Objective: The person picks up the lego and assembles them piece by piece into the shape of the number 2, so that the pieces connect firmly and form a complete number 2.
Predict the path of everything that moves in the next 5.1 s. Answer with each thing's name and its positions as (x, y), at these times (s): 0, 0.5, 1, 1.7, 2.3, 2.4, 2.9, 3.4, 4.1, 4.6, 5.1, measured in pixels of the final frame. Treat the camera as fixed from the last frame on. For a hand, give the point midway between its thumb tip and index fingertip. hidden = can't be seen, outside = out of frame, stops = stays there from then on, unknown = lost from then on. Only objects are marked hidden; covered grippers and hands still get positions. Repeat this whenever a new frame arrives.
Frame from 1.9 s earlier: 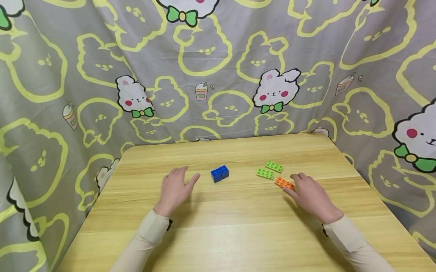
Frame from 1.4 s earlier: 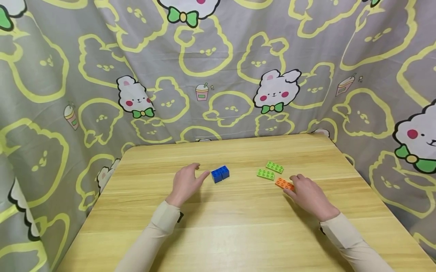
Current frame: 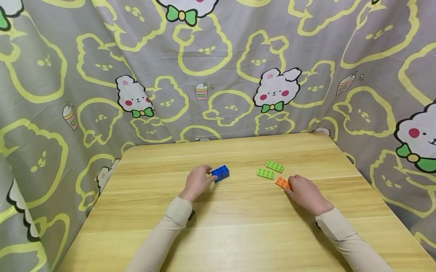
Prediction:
orange lego plate: (284, 184) (282, 185) (278, 185) (268, 188) (256, 188) (255, 188) (251, 188) (247, 188) (242, 188) stops
blue lego brick: (217, 175) (217, 175) (217, 177) (217, 179) (217, 181) (217, 181) (220, 182) (224, 181) (231, 183) (234, 185) (235, 186)
left hand: (215, 174) (215, 175) (216, 177) (216, 179) (216, 180) (216, 180) (219, 181) (224, 180) (230, 182) (233, 184) (235, 185)
right hand: (289, 190) (288, 190) (283, 190) (272, 191) (259, 190) (258, 189) (254, 189) (251, 188) (246, 189) stops

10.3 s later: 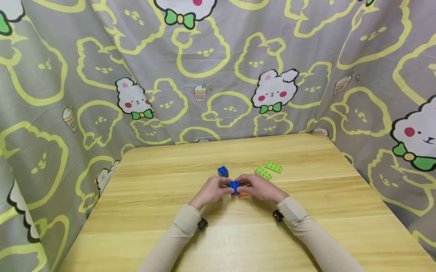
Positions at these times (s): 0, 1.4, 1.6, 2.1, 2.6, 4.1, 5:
right hand: (235, 187) (236, 188) (236, 188) (235, 188) (235, 188) (266, 174) (267, 177)

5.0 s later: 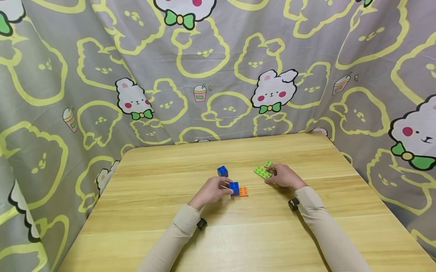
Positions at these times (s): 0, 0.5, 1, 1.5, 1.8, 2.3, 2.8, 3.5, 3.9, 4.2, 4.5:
green lego plate: (262, 172) (262, 171) (261, 170) (256, 168) (253, 168) (248, 171) (242, 176) (239, 182) stops
left hand: (234, 189) (234, 189) (234, 188) (234, 188) (233, 185) (232, 177) (236, 178) (234, 185) stops
right hand: (267, 177) (268, 174) (266, 172) (262, 171) (258, 171) (253, 173) (247, 179) (244, 183) (243, 185) (242, 185) (237, 185)

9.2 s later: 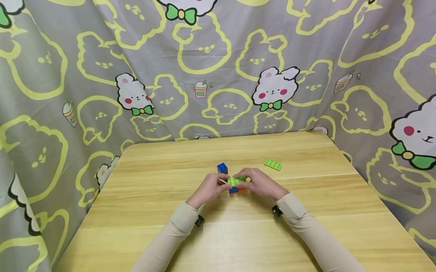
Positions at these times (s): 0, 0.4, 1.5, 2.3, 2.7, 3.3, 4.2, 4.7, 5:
blue lego brick: (222, 168) (222, 168) (222, 168) (222, 169) (222, 169) (228, 165) (235, 163) (238, 164) (240, 169)
right hand: (234, 183) (234, 183) (232, 166) (226, 169) (223, 169) (230, 166) (235, 162) (239, 164) (241, 168)

